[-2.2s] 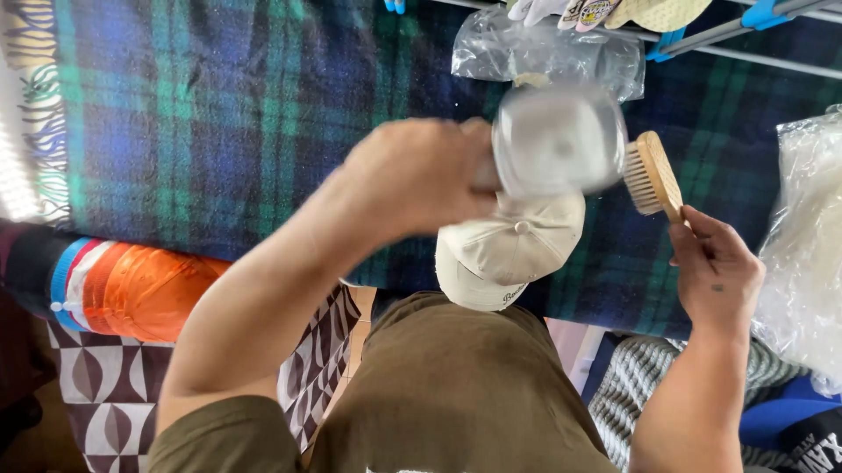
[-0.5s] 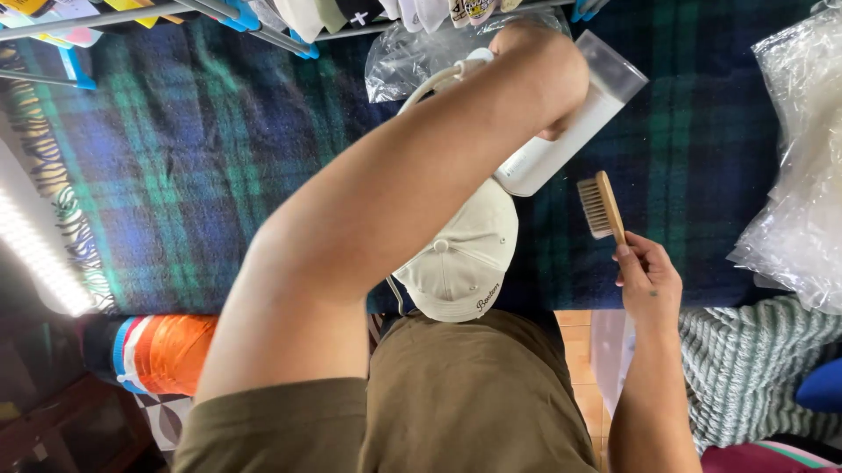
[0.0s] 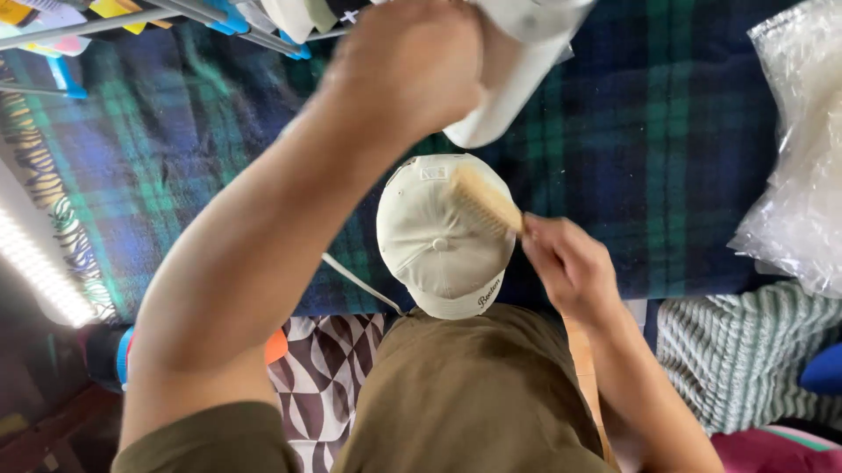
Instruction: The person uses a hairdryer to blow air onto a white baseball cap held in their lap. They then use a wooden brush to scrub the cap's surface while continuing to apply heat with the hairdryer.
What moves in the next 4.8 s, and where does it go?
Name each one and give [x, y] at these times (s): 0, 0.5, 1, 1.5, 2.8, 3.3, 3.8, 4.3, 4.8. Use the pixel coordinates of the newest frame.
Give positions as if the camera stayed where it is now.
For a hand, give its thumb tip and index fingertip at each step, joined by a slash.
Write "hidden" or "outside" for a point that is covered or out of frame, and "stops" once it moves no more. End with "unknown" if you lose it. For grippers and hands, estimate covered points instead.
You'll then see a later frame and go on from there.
white handheld hairdryer-style steamer: [516, 59] [491, 144] [556, 145] [587, 238] [623, 185] [554, 97] [577, 181] [593, 241] [638, 193]
wooden brush: [497, 206] [589, 198] [586, 244] [500, 180] [352, 228] [371, 213] [364, 213] [371, 211] [461, 244]
left hand: [458, 84]/[456, 52] [431, 198]/[403, 171] [529, 228]/[510, 172] [575, 288]/[555, 263] [369, 272]/[368, 255] [380, 250]/[353, 218] [384, 250]/[358, 215] [372, 250]/[361, 215] [439, 272]/[456, 243]
right hand: [533, 245]/[532, 231] [598, 223]/[597, 216] [599, 219]/[600, 212] [550, 287]/[541, 281] [614, 254]/[619, 246] [577, 148]/[582, 144] [587, 236]/[604, 263] [594, 279]/[594, 284] [630, 231]/[630, 231]

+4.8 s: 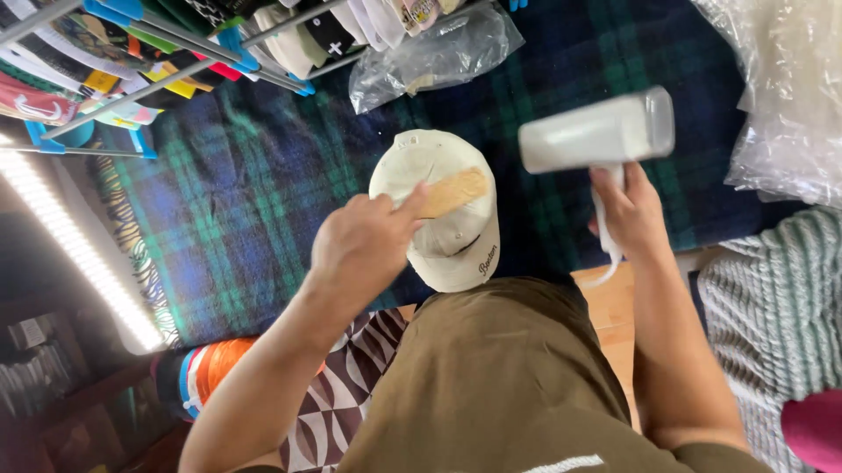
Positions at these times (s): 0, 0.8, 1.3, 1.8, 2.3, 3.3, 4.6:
white handheld hairdryer-style steamer: [596, 133] [658, 178] [520, 203] [559, 170] [462, 76] [593, 131] [545, 107]
wooden brush: [437, 198] [481, 208] [399, 85] [355, 152] [358, 157] [438, 110] [353, 167]
left hand: [415, 217]/[425, 189] [441, 187]/[437, 196] [380, 108]/[368, 71] [356, 185]/[333, 165] [360, 191]/[336, 167] [401, 113]/[407, 112] [348, 192]/[344, 177]
right hand: [596, 167]/[603, 173] [657, 205]/[654, 213] [538, 246]/[559, 227] [573, 197]/[567, 199] [490, 114]/[518, 90] [607, 178]/[611, 180] [559, 143]/[560, 149]

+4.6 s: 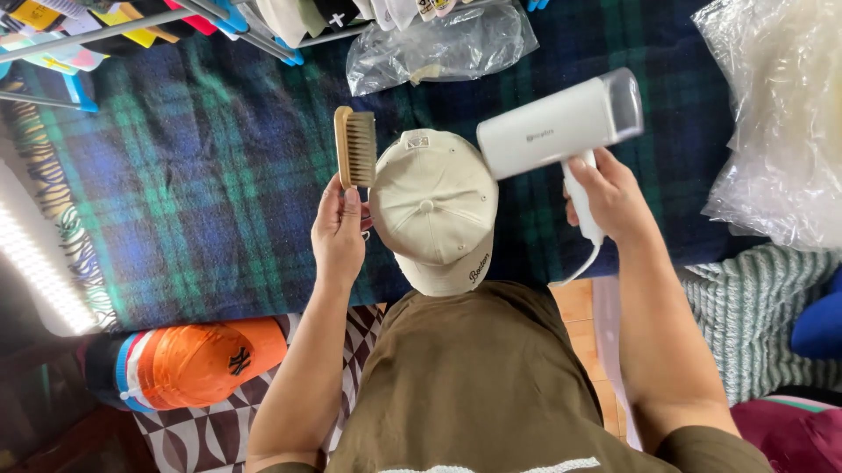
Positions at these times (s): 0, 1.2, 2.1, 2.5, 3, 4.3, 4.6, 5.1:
white handheld hairdryer-style steamer: [559, 126] [624, 166] [518, 72] [574, 174] [446, 145] [325, 166] [359, 172] [500, 130]
wooden brush: [350, 160] [472, 178] [326, 137] [334, 198] [325, 209] hidden [260, 304] [260, 304]
left hand: [347, 191]/[341, 171] [444, 178]/[460, 155] [323, 171]/[310, 144] [365, 221]/[337, 203] [374, 228]/[340, 208] [378, 235]/[365, 202] [343, 236]/[328, 194] [422, 183]/[426, 154]
right hand: [568, 165]/[566, 170] [623, 196]/[620, 209] [538, 116]/[546, 103] [586, 204]/[583, 203] [480, 195]/[495, 148] [372, 276]/[368, 243] [459, 210]/[485, 168] [460, 216]/[484, 164]

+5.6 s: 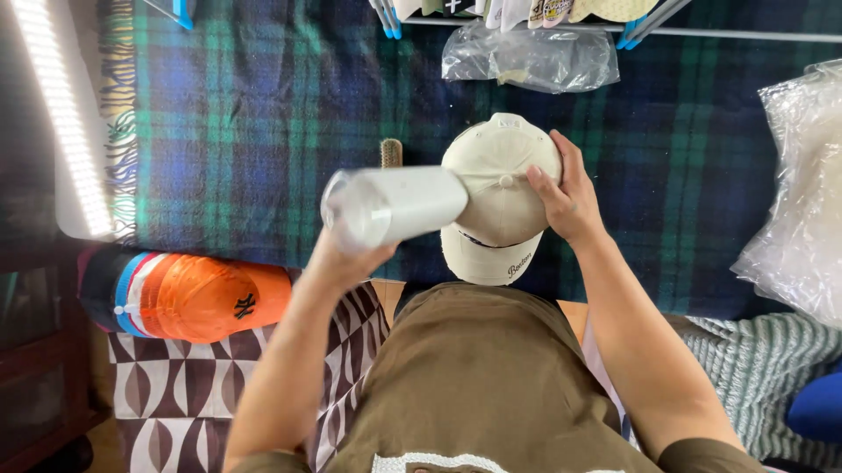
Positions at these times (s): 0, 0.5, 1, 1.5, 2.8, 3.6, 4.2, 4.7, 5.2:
white handheld hairdryer-style steamer: [395, 205] [469, 256] [437, 277] [440, 277] [443, 283] [429, 275] [455, 199] [386, 221] [604, 219]
left hand: [405, 227]/[388, 203] [443, 291]/[429, 266] [461, 301]/[425, 249] [457, 289]/[435, 263] [445, 276]/[429, 261] [445, 278]/[435, 260] [453, 244]/[425, 220] [403, 240]/[401, 257] [559, 302]/[564, 262]
right hand: [534, 170]/[559, 137] [513, 161]/[524, 126] [519, 151]/[521, 124] [521, 151]/[523, 124] [519, 151]/[522, 124] [519, 150]/[521, 123] [519, 151]/[521, 123] [539, 148]/[537, 126] [553, 271]/[550, 251]

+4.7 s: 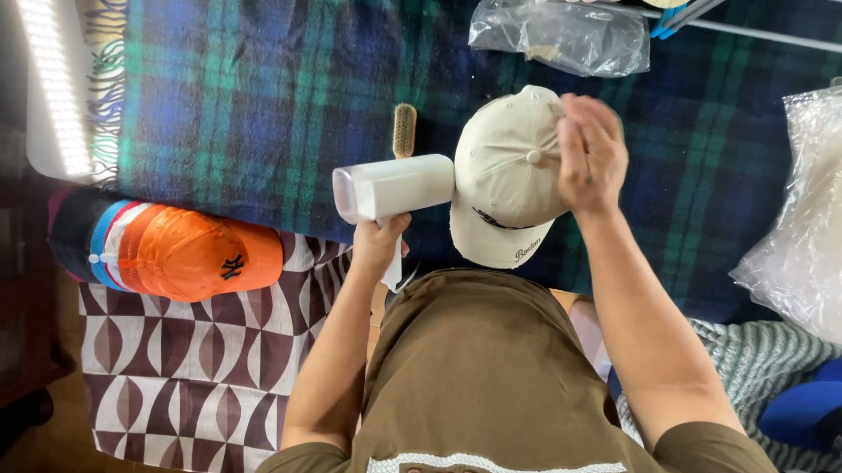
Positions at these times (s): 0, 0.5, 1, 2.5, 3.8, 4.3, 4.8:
white handheld hairdryer-style steamer: [393, 188] [626, 200] [598, 208] [576, 217] [576, 244] [566, 281] [587, 215]
left hand: [410, 210]/[405, 227] [571, 283]/[584, 241] [461, 212]/[441, 189] [456, 207]/[448, 189] stops
right hand: [565, 121]/[565, 98] [564, 253]/[564, 231] [576, 259]/[602, 254] [576, 272]/[597, 249] [559, 259]/[587, 237] [554, 276]/[570, 258] [613, 271]/[621, 259]

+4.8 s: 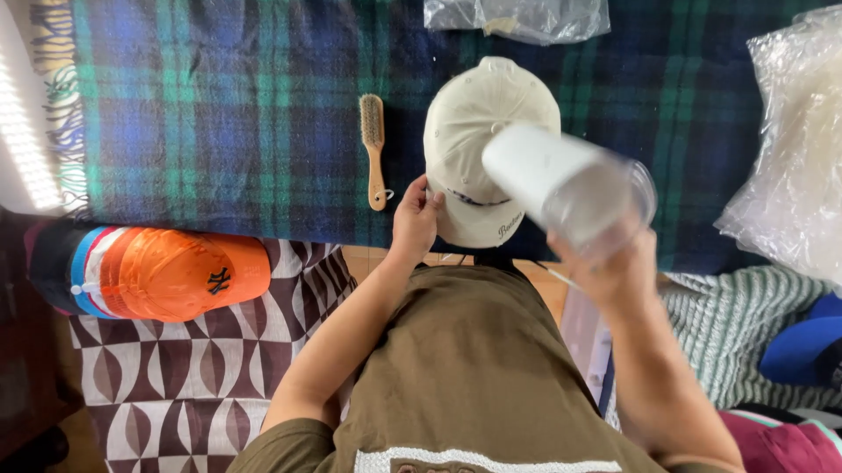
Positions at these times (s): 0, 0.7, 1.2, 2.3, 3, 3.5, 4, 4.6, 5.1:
white handheld hairdryer-style steamer: [566, 188] [568, 247] [458, 251] [585, 231] [429, 235] [435, 253] [570, 251] [647, 120] [595, 81]
left hand: [437, 194]/[426, 179] [434, 194]/[431, 182] [391, 190]/[436, 192] [427, 201]/[432, 192] [388, 184]/[433, 193] [372, 190]/[427, 189] [430, 197]/[433, 189] [431, 196]/[434, 189] [424, 191]/[428, 188]
right hand: [598, 242]/[604, 228] [549, 279]/[574, 258] [481, 282]/[498, 257] [593, 249]/[602, 242] [463, 264]/[475, 237] [463, 282]/[474, 248] [527, 272]/[553, 246] [625, 171]/[625, 173] [588, 152]/[626, 115]

